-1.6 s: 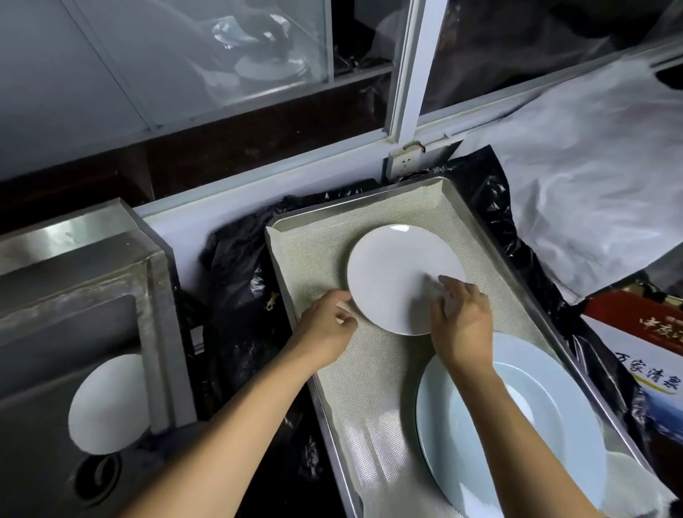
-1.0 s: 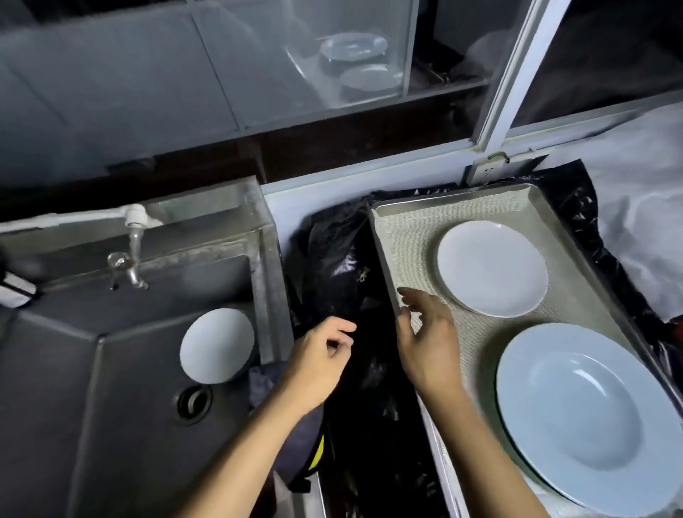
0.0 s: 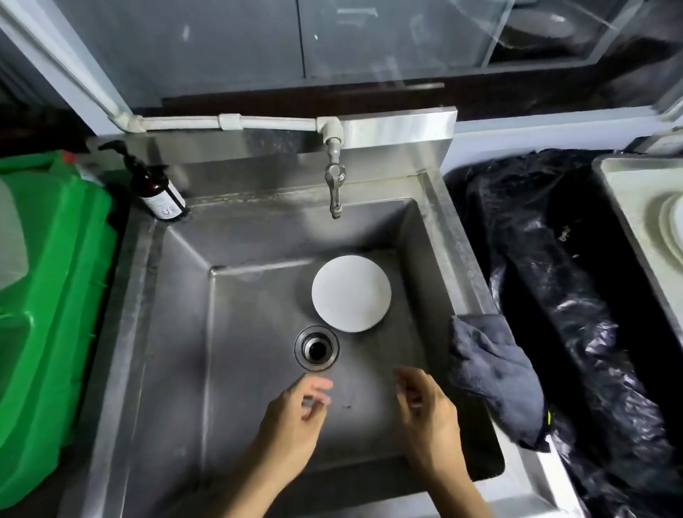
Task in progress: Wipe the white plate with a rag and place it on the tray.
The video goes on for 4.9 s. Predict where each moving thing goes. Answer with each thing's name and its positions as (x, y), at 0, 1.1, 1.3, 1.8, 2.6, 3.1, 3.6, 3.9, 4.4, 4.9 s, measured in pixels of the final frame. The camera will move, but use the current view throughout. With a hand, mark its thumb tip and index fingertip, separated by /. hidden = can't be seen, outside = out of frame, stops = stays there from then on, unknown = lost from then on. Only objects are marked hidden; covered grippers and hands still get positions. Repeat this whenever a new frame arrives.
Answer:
white plate: (351, 293) (351, 294) (347, 298) (315, 341) (295, 366) (295, 362) (321, 360) (349, 360) (371, 366) (332, 379)
gray rag: (498, 374) (498, 374) (498, 374) (498, 374) (498, 374) (498, 374) (498, 374) (475, 348) (495, 327) (392, 317)
left hand: (316, 406)/(333, 389) (325, 316)/(321, 310) (318, 321)/(312, 313) (291, 376)/(283, 367) (269, 400)/(268, 393) (285, 399)/(283, 379) (315, 400)/(319, 364) (334, 403)/(341, 362) (342, 417)/(345, 361) (291, 438)/(315, 401)
right hand: (396, 390)/(389, 373) (382, 310)/(390, 299) (380, 315)/(387, 303) (356, 336)/(352, 330) (343, 364)/(341, 376) (343, 369)/(331, 369) (407, 375)/(409, 344) (470, 393)/(482, 328) (522, 352)/(521, 320) (400, 350)/(400, 337)

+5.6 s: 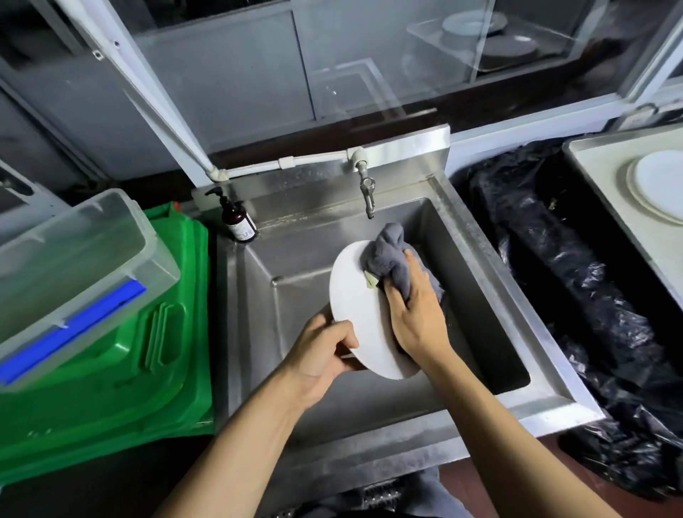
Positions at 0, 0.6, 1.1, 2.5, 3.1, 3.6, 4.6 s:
white plate: (368, 310) (427, 299) (410, 272) (431, 286) (420, 273) (402, 277) (405, 278)
gray rag: (396, 265) (406, 258) (422, 300) (423, 254) (404, 274) (430, 285) (460, 299)
left hand: (359, 345)/(370, 319) (417, 327)/(425, 294) (390, 317)/(396, 292) (420, 324)/(428, 297) (404, 320)/(415, 290) (385, 313)/(386, 287) (372, 315)/(370, 309)
right hand: (390, 282)/(400, 252) (411, 271)/(395, 270) (460, 304)/(477, 322) (434, 266)/(429, 241) (423, 294)/(405, 266) (453, 297)/(435, 282) (449, 268)/(445, 278)

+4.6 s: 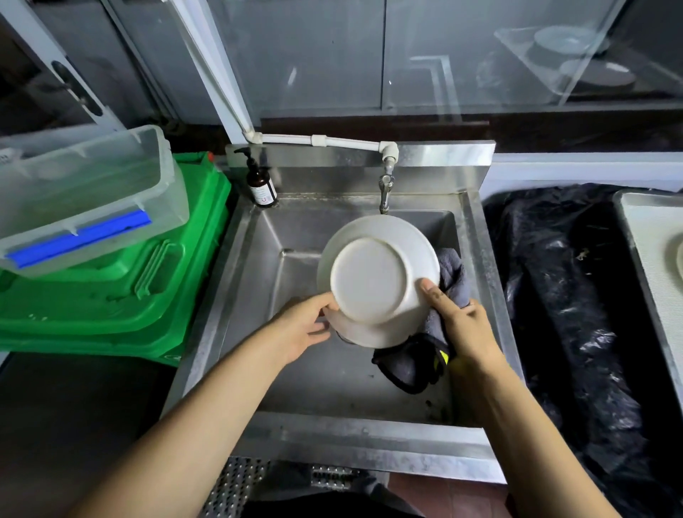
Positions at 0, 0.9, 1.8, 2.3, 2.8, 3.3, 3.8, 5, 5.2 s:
white plate: (378, 281) (370, 293) (361, 303) (359, 282) (363, 253) (366, 271) (364, 283) (357, 266) (371, 278)
gray rag: (435, 320) (425, 276) (372, 255) (387, 267) (369, 295) (439, 273) (385, 228) (387, 318) (422, 311)
left hand: (336, 307)/(338, 301) (333, 316)/(354, 288) (335, 318)/(347, 303) (332, 311)/(347, 297) (339, 284)/(350, 268) (333, 306)/(355, 273) (341, 317)/(347, 299) (325, 302)/(342, 273) (341, 312)/(357, 278)
right hand: (421, 284)/(417, 293) (429, 287)/(421, 290) (372, 272)/(372, 238) (383, 294)/(383, 263) (375, 327)/(365, 286) (430, 293)/(420, 280) (388, 259)/(380, 223) (399, 356)/(395, 315) (436, 338)/(423, 328)

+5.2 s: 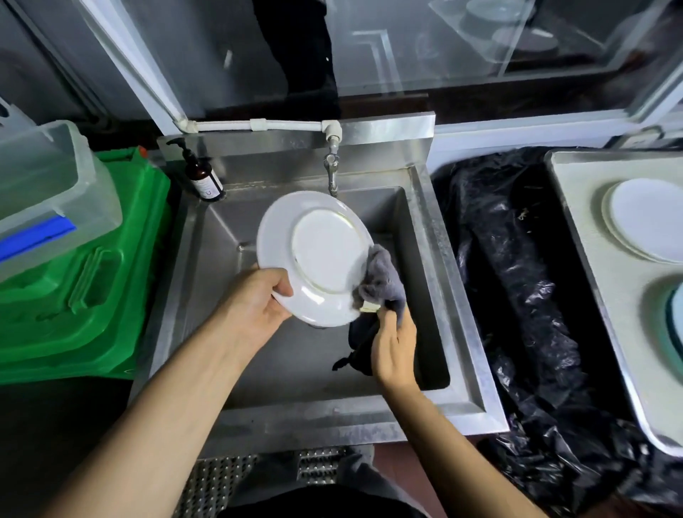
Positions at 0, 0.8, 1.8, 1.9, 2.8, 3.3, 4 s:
white plate: (317, 258) (356, 271) (334, 269) (338, 266) (514, 240) (682, 221) outside
gray rag: (380, 286) (452, 304) hidden hidden (444, 297) stops
left hand: (290, 296)/(303, 260) (317, 297)/(325, 265) (284, 280)/(295, 288) (284, 282)/(286, 284) (426, 246)/(427, 243) (558, 232)/(559, 230) (614, 217)/(619, 216)
right hand: (389, 310)/(377, 302) (416, 300)/(424, 272) (410, 259)/(405, 268) (418, 260)/(412, 269) (578, 258)/(568, 257) outside outside

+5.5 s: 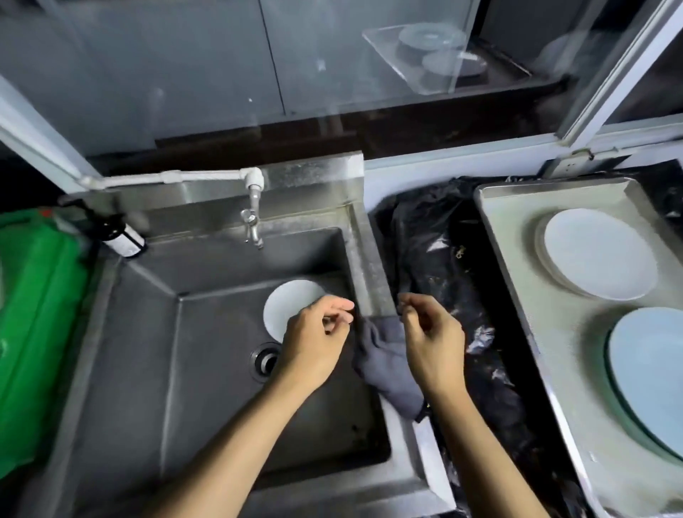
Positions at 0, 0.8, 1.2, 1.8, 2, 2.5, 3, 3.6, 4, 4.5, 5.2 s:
white plate: (292, 308) (292, 308) (292, 308) (293, 315) (279, 327) (239, 360) (230, 381) (229, 363) (235, 366) (253, 367) (274, 345)
gray rag: (387, 361) (387, 361) (387, 361) (387, 361) (387, 361) (387, 361) (387, 361) (387, 361) (387, 361) (382, 348) (363, 301)
left hand: (337, 323)/(354, 311) (241, 356)/(249, 345) (270, 334)/(264, 324) (269, 340)/(268, 335) (256, 354)/(250, 348) (219, 396)/(219, 391) (211, 408)/(211, 405) (222, 387)/(224, 365) (221, 396)/(228, 368) (234, 395)/(244, 367) (247, 377)/(259, 355)
right hand: (410, 311)/(401, 300) (306, 343)/(303, 335) (326, 325)/(330, 317) (324, 327)/(328, 318) (314, 335)/(316, 325) (276, 342)/(280, 346) (271, 362)/(268, 374) (264, 384)/(268, 382) (307, 376)/(310, 363) (372, 377)/(387, 335) (368, 306)/(368, 309)

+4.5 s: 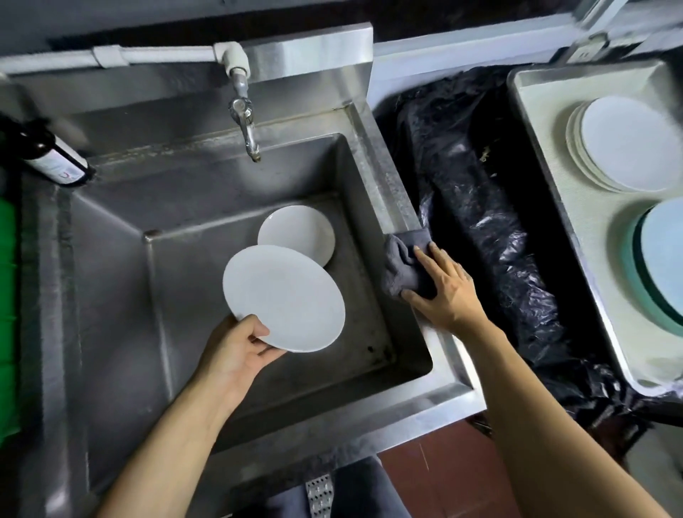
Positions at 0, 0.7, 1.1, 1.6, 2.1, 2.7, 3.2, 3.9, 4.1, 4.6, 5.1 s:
white plate: (284, 298) (323, 265) (325, 270) (264, 316) (230, 321) (213, 261) (228, 286) (244, 321) (240, 317) (229, 317) (187, 268)
gray rag: (411, 265) (402, 211) (338, 220) (263, 218) (277, 222) (255, 293) (313, 227) (256, 239) (295, 222) (269, 224) (252, 299)
left hand: (267, 331)/(272, 299) (291, 307)/(300, 281) (293, 309)/(307, 283) (236, 340)/(260, 295) (228, 345)/(251, 302) (186, 322)/(210, 283) (213, 330)/(235, 296) (221, 353)/(248, 314) (224, 348)/(247, 313) (222, 345)/(246, 304) (176, 320)/(192, 292)
right hand: (406, 295)/(418, 251) (422, 212)/(417, 217) (337, 245)/(348, 209) (250, 251)/(260, 207) (252, 248)/(248, 227) (272, 296)/(296, 334) (313, 249)/(311, 223) (231, 277)/(245, 227) (271, 250)/(294, 214) (241, 259)/(246, 229) (256, 324)/(259, 351)

